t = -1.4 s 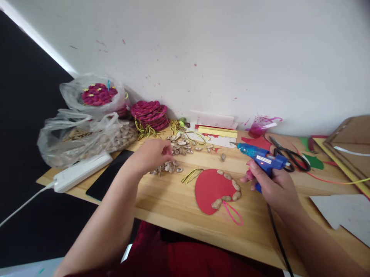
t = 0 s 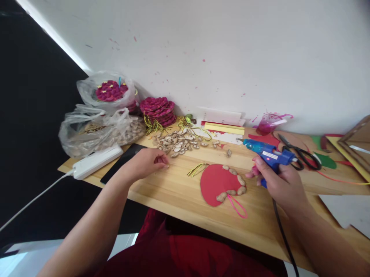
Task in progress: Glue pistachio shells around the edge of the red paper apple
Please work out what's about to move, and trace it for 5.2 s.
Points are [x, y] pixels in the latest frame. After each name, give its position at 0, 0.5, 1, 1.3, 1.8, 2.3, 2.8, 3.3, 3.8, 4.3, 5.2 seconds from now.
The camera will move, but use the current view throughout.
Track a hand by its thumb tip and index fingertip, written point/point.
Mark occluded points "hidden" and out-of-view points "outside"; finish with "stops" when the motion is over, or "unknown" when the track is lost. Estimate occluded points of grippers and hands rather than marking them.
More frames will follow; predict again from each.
left hand: [166, 164]/[167, 164] [180, 156]/[179, 157] [208, 139]/[212, 136] [192, 135]/[194, 137] [186, 139]/[191, 140] [195, 142]/[199, 145] [177, 128]/[178, 130] [179, 135]/[182, 135] [202, 147]/[204, 149] [202, 149]/[203, 151] [204, 149]/[203, 151]

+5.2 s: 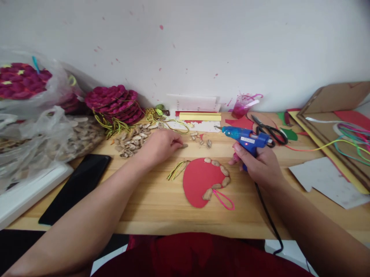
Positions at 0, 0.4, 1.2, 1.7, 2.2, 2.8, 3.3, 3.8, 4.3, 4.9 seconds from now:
blue hot glue gun: [247, 139] [247, 139] [246, 140] [246, 139] [246, 140] [245, 140] [242, 146] [243, 146] [238, 148] [239, 147]
tan pistachio shell: [184, 145] [184, 146] [199, 160] stops
left hand: [181, 145]/[181, 147] [181, 143]/[184, 144] [193, 159]/[196, 160] [197, 161]/[198, 161] [191, 152]/[194, 151] [195, 161]/[198, 160] [196, 160]/[198, 160] [193, 160]/[193, 160] [195, 161]/[194, 162] [193, 151]/[186, 159]
right hand: [233, 145]/[235, 153] [232, 145]/[235, 153] [233, 146]/[234, 153] [232, 146]/[234, 153] [232, 146]/[234, 153] [232, 146]/[234, 153] [229, 153]/[229, 159] [228, 152]/[230, 161] [226, 155]/[226, 162] [226, 154]/[227, 161]

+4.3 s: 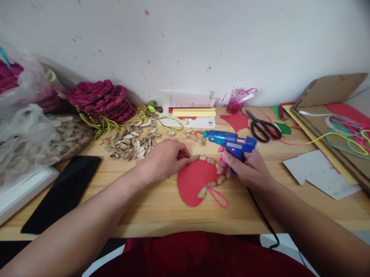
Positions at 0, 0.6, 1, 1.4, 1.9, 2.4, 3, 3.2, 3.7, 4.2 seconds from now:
blue hot glue gun: [233, 144] [234, 143] [237, 140] stops
left hand: [189, 159]/[188, 159] [187, 148]/[180, 157] [188, 145]/[183, 154] [188, 149]/[189, 150] [190, 151]/[191, 153] [189, 153]/[192, 153] [192, 156]/[192, 157] [193, 159]/[192, 156] [187, 153]/[190, 157] [194, 158]/[193, 157]
right hand: [220, 151]/[221, 159] [221, 150]/[222, 158] [223, 147]/[225, 153] stops

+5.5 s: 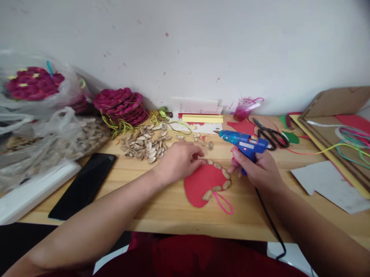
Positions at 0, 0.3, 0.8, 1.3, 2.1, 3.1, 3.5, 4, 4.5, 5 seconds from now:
blue hot glue gun: [245, 144] [246, 145] [245, 146] [247, 145] [252, 147] [253, 145] stops
tan pistachio shell: [203, 161] [202, 161] [202, 162] [196, 145] hidden [187, 147] stops
left hand: [202, 159]/[202, 158] [199, 161]/[199, 162] [198, 162]/[198, 163] [199, 147]/[197, 148] [186, 147]/[186, 147] [138, 123]/[139, 126] [150, 145]/[155, 140] [155, 134]/[155, 134] [146, 131]/[150, 130] [157, 135]/[158, 135]

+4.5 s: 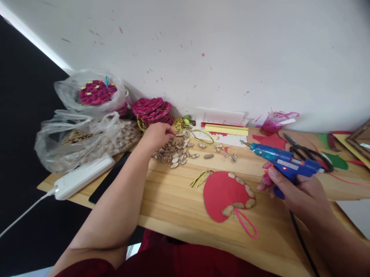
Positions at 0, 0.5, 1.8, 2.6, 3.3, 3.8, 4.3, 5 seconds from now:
left hand: [171, 137]/[174, 136] [181, 141]/[181, 141] [177, 148]/[181, 148] [178, 149]/[182, 148] [182, 161]/[185, 162] [192, 165]/[191, 167] [188, 157]/[188, 159] [168, 153]/[173, 152]

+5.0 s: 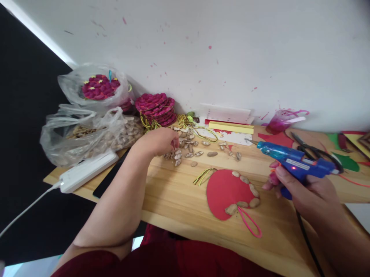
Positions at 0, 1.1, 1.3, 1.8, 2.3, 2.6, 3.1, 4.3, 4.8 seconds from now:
blue hot glue gun: [295, 162] [296, 162] [296, 163] [296, 163] [296, 163] [295, 162] [293, 164] [304, 174] [303, 168]
tan pistachio shell: [212, 154] [212, 154] [213, 157] [215, 163] [210, 159] [212, 158] [212, 159] [222, 155] [221, 151]
left hand: [171, 150]/[176, 149] [193, 152]/[195, 153] [210, 159]/[211, 163] [216, 156]/[219, 164] [210, 156]/[207, 156] [210, 154]/[213, 156] [210, 158]/[210, 160] [231, 152]/[224, 148] [229, 147]/[221, 142]
right hand: [272, 167]/[273, 174] [274, 166]/[272, 172] [275, 166]/[272, 172] [275, 166]/[272, 174] [274, 165]/[272, 172] [274, 166]/[272, 173] [273, 167]/[270, 175] [284, 179]/[274, 179] [281, 171]/[271, 174]

